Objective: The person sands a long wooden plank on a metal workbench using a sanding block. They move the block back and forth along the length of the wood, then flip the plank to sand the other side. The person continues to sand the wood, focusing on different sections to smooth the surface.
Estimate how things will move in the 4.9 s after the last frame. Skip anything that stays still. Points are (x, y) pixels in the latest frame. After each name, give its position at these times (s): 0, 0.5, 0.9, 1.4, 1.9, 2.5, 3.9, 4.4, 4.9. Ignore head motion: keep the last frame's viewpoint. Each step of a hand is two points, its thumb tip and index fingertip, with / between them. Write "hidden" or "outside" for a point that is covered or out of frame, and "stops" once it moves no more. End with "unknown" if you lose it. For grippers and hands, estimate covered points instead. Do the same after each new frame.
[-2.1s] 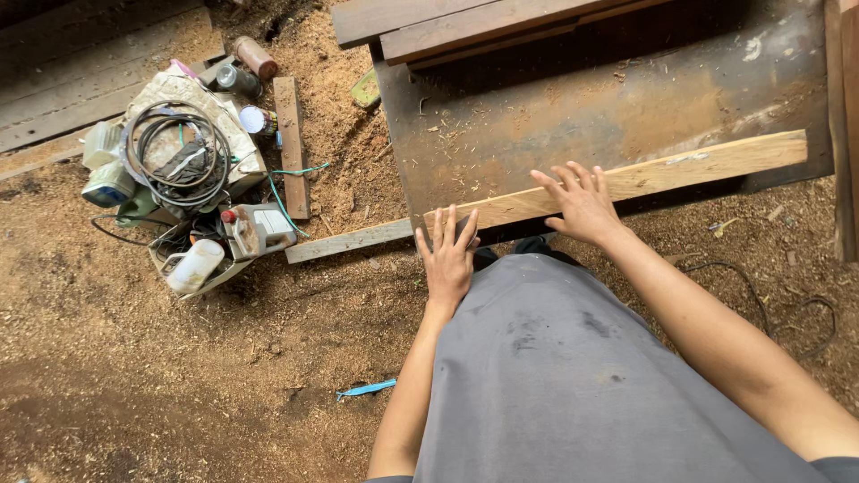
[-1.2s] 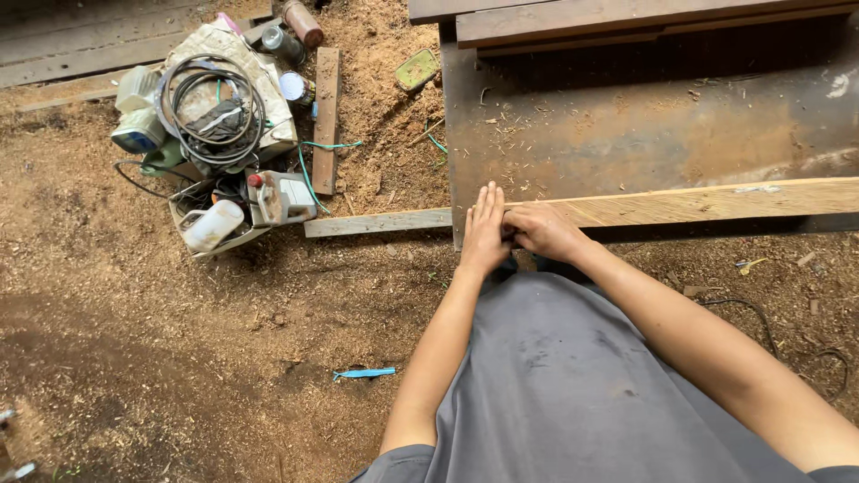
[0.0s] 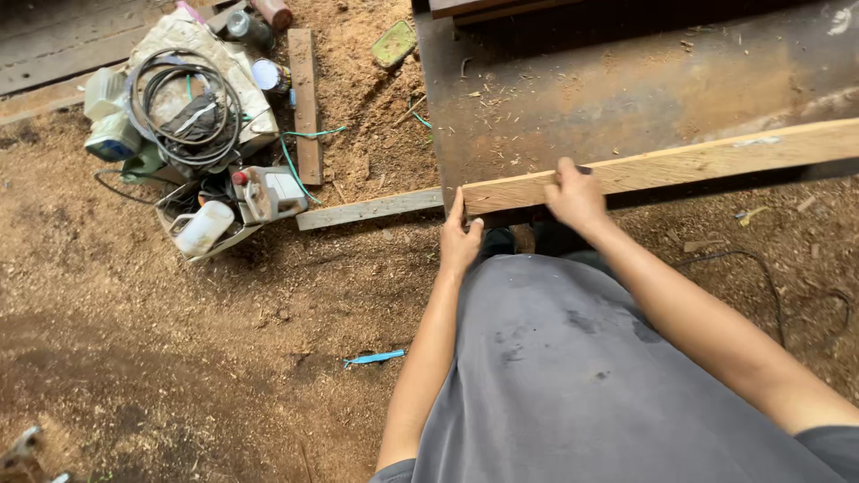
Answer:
long light wooden plank: (671, 165) (665, 169) (653, 171) (672, 166) (665, 169) (650, 161) (643, 176) (633, 178) (640, 179)
dark brown sandpaper piece: (580, 172) (617, 175) (560, 177) (481, 186) (512, 174) (563, 164) (716, 160) (679, 160) (689, 160)
left hand: (477, 223)/(457, 190) (504, 224)/(489, 180) (485, 217)/(474, 181) (470, 212)/(458, 180) (470, 211)/(458, 183) (492, 212)/(478, 172) (614, 209)/(617, 148) (617, 202)/(630, 158) (649, 215)/(661, 173)
right hand: (549, 182)/(558, 173) (588, 184)/(595, 175) (543, 189)/(545, 178) (476, 205)/(474, 190) (496, 189)/(498, 179) (549, 179)/(546, 168) (698, 166)/(698, 165) (672, 171)/(672, 164) (679, 173)/(680, 161)

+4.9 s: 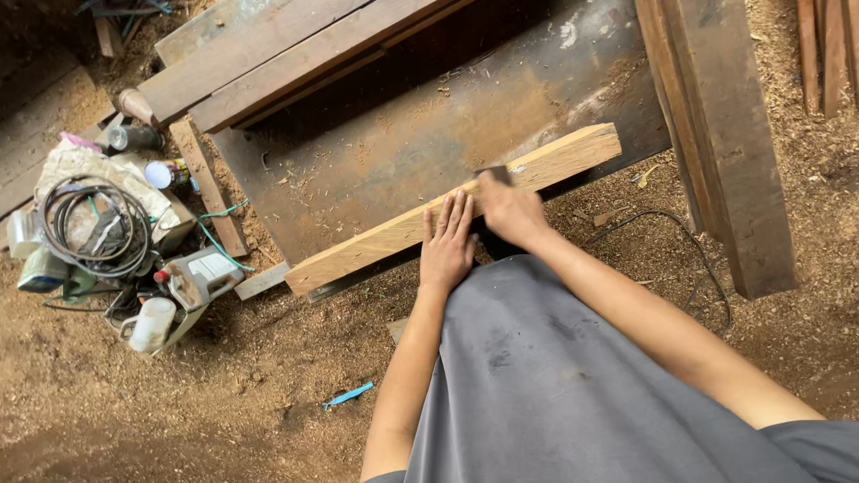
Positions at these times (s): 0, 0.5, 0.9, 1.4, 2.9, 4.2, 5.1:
long light wooden plank: (454, 207) (454, 207) (458, 204) (456, 204) (439, 218) (441, 204) (412, 199)
dark brown sandpaper piece: (495, 176) (516, 175) (568, 157) (554, 157) (490, 190) (345, 236) (377, 207)
left hand: (476, 237)/(469, 198) (477, 240)/(468, 198) (472, 235)/(472, 195) (472, 216)/(466, 198) (368, 279)/(335, 245) (346, 280)/(311, 249) (375, 269)/(344, 223)
right hand: (488, 192)/(489, 178) (516, 187)/(517, 181) (552, 164)/(553, 165) (539, 171)/(543, 168) (477, 200)/(483, 201) (340, 252)/(343, 243) (376, 226)/(380, 224)

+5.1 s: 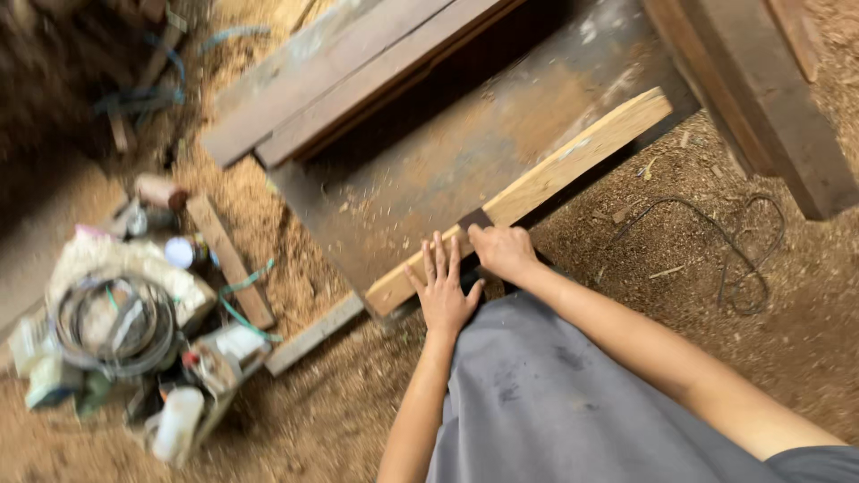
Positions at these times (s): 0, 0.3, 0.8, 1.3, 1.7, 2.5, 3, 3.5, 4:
long light wooden plank: (517, 200) (510, 200) (545, 197) (555, 193) (552, 196) (553, 202) stops
dark brown sandpaper piece: (475, 220) (568, 171) (565, 172) (575, 166) (569, 174) (572, 175) (580, 178) (577, 184) (588, 170)
left hand: (484, 282)/(453, 236) (489, 279)/(453, 233) (550, 208)/(544, 182) (552, 199)/(541, 185) (559, 215)/(538, 185) stops
right hand: (478, 239)/(479, 237) (550, 185)/(555, 189) (562, 193)/(565, 179) (566, 193)/(565, 178) (560, 196)/(564, 186) (560, 198)/(565, 193) (569, 197)/(572, 188) (571, 214)/(567, 206) (567, 189)/(570, 184)

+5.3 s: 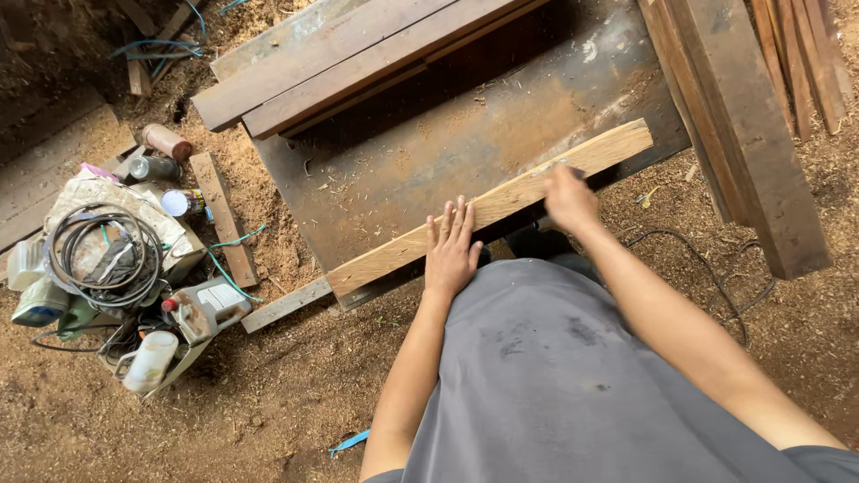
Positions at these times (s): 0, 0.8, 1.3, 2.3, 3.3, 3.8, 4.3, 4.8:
dark brown sandpaper piece: (573, 174) (570, 155) (631, 114) (581, 166) (459, 229) (455, 223) (429, 229) (396, 243)
left hand: (480, 242)/(470, 204) (555, 205)/(545, 156) (567, 208)/(564, 160) (572, 205)/(567, 159) (466, 253)/(452, 225) (460, 251)/(448, 223) (443, 258)/(432, 235) (403, 272)/(398, 256)
right hand: (547, 180)/(555, 181) (561, 171)/(561, 167) (638, 122)/(638, 122) (596, 174)/(560, 145) (471, 221)/(437, 209) (470, 242)/(443, 202) (455, 240)/(424, 217) (413, 261)/(385, 243)

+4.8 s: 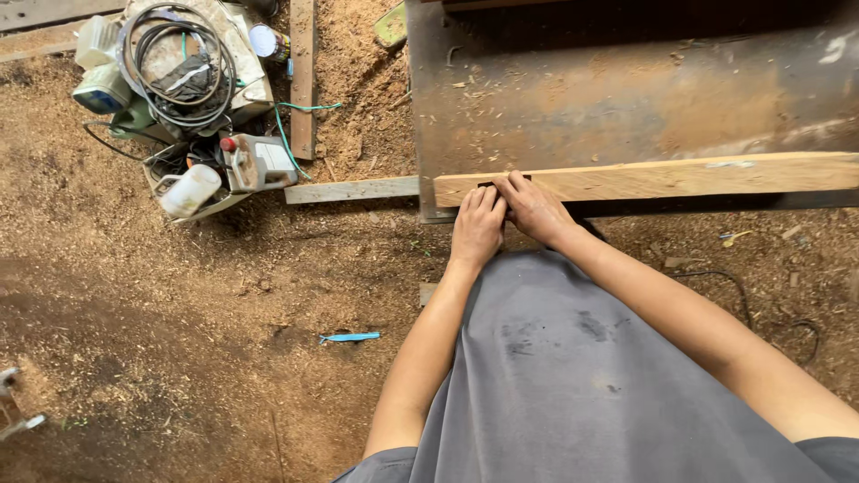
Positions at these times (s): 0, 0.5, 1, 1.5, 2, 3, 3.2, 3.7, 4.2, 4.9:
long light wooden plank: (651, 178) (628, 174) (647, 179) (648, 181) (634, 174) (625, 183) (613, 184) (618, 187) (623, 192) (631, 185)
dark brown sandpaper piece: (505, 184) (454, 201) (506, 202) (462, 190) (501, 195) (565, 192) (600, 193) (599, 189) (663, 191) (809, 167)
left hand: (498, 217)/(502, 198) (442, 211)/(448, 199) (497, 206)/(504, 196) (448, 211)/(451, 198) (486, 212)/(492, 201) (539, 213)/(545, 201) (573, 216)/(579, 203) (563, 219)/(569, 208) (627, 219)/(636, 208) (690, 218)/(709, 163)
right hand: (510, 210)/(494, 179) (466, 213)/(443, 180) (511, 215)/(505, 178) (460, 209)/(449, 180) (501, 214)/(491, 185) (556, 212)/(551, 183) (587, 213)/(580, 185) (581, 211)/(570, 184) (638, 221)/(636, 182) (754, 184)/(761, 183)

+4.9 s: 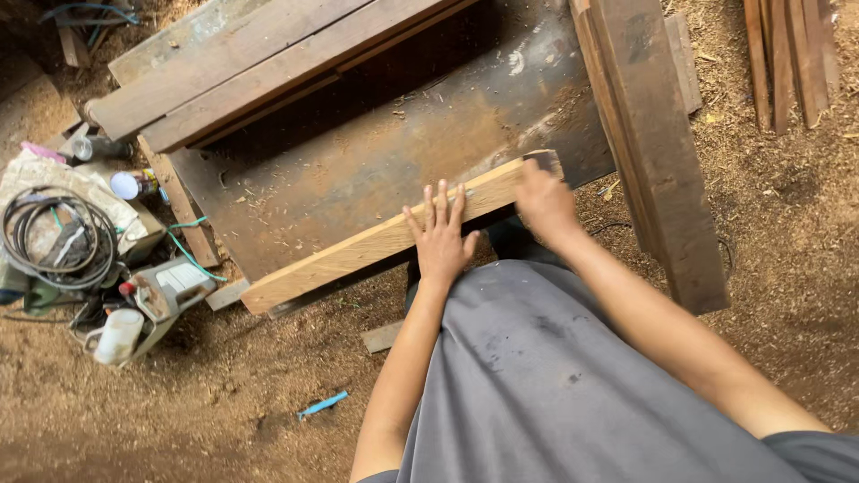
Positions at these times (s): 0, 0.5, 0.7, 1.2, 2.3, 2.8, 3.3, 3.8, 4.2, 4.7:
long light wooden plank: (405, 228) (403, 229) (402, 231) (393, 235) (384, 237) (389, 245) (381, 246) (380, 249) (385, 248) (387, 247)
dark brown sandpaper piece: (540, 161) (554, 145) (553, 155) (539, 158) (424, 159) (427, 172) stops
left hand: (477, 232)/(460, 186) (478, 226)/(466, 179) (470, 226)/(464, 181) (455, 227)/(452, 188) (392, 260)/(344, 230) (387, 281)/(369, 231) (374, 269)/(363, 239) (373, 273)/(356, 234) (363, 276)/(356, 242) (363, 274)/(359, 245)
right hand: (520, 181)/(528, 177) (557, 157)/(556, 149) (558, 163)/(551, 162) (542, 167)/(537, 167) (430, 176)/(437, 167) (417, 267)/(396, 216) (420, 253)/(400, 218) (422, 253)/(398, 220) (421, 254)/(384, 220) (423, 252)/(396, 224)

